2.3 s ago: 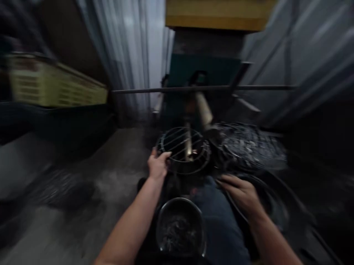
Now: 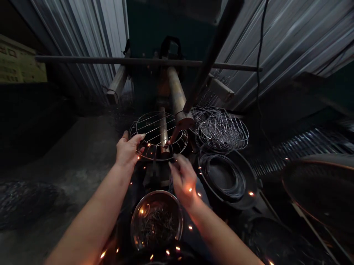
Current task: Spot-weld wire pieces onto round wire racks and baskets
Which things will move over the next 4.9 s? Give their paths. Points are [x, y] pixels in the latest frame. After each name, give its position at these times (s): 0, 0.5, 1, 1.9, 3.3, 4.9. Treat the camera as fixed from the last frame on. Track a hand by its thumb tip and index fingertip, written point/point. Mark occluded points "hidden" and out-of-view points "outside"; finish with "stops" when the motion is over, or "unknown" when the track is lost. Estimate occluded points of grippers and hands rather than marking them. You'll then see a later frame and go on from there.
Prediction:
short wire piece: hidden hidden [172, 201] [170, 155] hidden hidden
left hand: [145, 134]/[135, 130] [144, 133]/[134, 130] [144, 139]/[134, 136] [147, 139]/[137, 133] [153, 133]/[144, 116] unknown
right hand: [169, 169]/[165, 166] [164, 234]/[160, 228] [172, 202]/[168, 200] [170, 154]/[169, 154] [177, 163]/[178, 156] [193, 173]/[192, 172]

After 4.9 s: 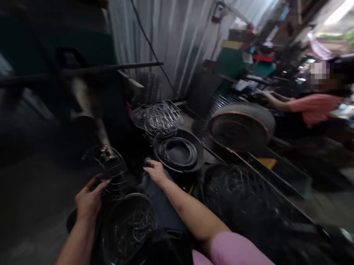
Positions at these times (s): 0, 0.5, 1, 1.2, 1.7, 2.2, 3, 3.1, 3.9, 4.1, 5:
right hand: [141, 166]/[141, 166] [143, 165]/[142, 160] [120, 163]/[120, 164] [123, 162]/[123, 161] [127, 161]/[127, 160] [130, 161]/[132, 158] [127, 157]/[129, 154] [126, 156]/[128, 153] [105, 149]/[107, 149] [114, 150]/[115, 150] [121, 152]/[122, 150]

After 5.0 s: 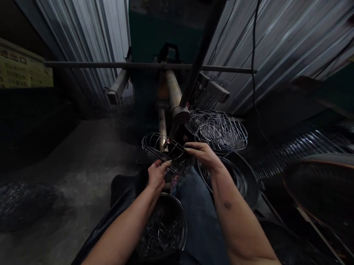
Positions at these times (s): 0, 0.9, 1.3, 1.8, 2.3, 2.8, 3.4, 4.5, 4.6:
left hand: [172, 161]/[167, 159] [168, 156]/[165, 159] [168, 158]/[166, 160] [167, 159]/[168, 163] [173, 168]/[170, 154] [166, 161]/[159, 147] [169, 162]/[158, 146] [167, 161]/[153, 148] [165, 161]/[151, 149]
right hand: [185, 151]/[182, 148] [181, 147]/[181, 145] [179, 146]/[179, 145] [183, 145]/[181, 143] [194, 159]/[193, 155] [182, 151]/[181, 147] [175, 144]/[176, 142] [178, 147]/[178, 146] [178, 148]/[179, 145]

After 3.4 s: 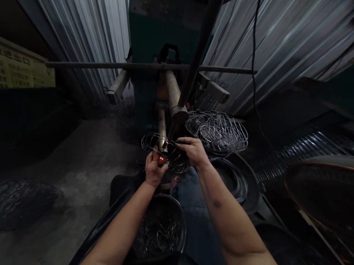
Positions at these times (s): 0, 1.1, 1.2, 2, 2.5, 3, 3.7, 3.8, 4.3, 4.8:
left hand: [168, 163]/[157, 147] [166, 162]/[152, 148] [164, 162]/[150, 149] [169, 157]/[163, 150] [169, 156]/[163, 152] [158, 156]/[148, 149] [160, 157]/[156, 154] [160, 156]/[156, 152] [164, 167]/[160, 155] [163, 161]/[158, 155]
right hand: [174, 144]/[175, 142] [176, 148]/[177, 146] [177, 148]/[177, 146] [174, 150]/[176, 147] [173, 149]/[175, 147] [185, 159]/[184, 154] [183, 160]/[182, 156] [182, 160]/[182, 156] [182, 160]/[182, 157] [169, 145]/[168, 143]

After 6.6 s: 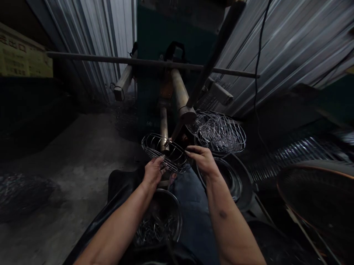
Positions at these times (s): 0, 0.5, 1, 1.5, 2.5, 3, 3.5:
left hand: [164, 157]/[162, 157] [164, 155]/[163, 158] [161, 153]/[161, 156] [162, 154]/[163, 157] [157, 156]/[162, 162] [172, 164]/[164, 149] [171, 163]/[161, 148]
right hand: [185, 153]/[185, 150] [185, 151]/[184, 149] [179, 146]/[179, 144] [180, 146]/[181, 145] [185, 148]/[184, 147] [187, 155]/[187, 151] [188, 152]/[187, 150]

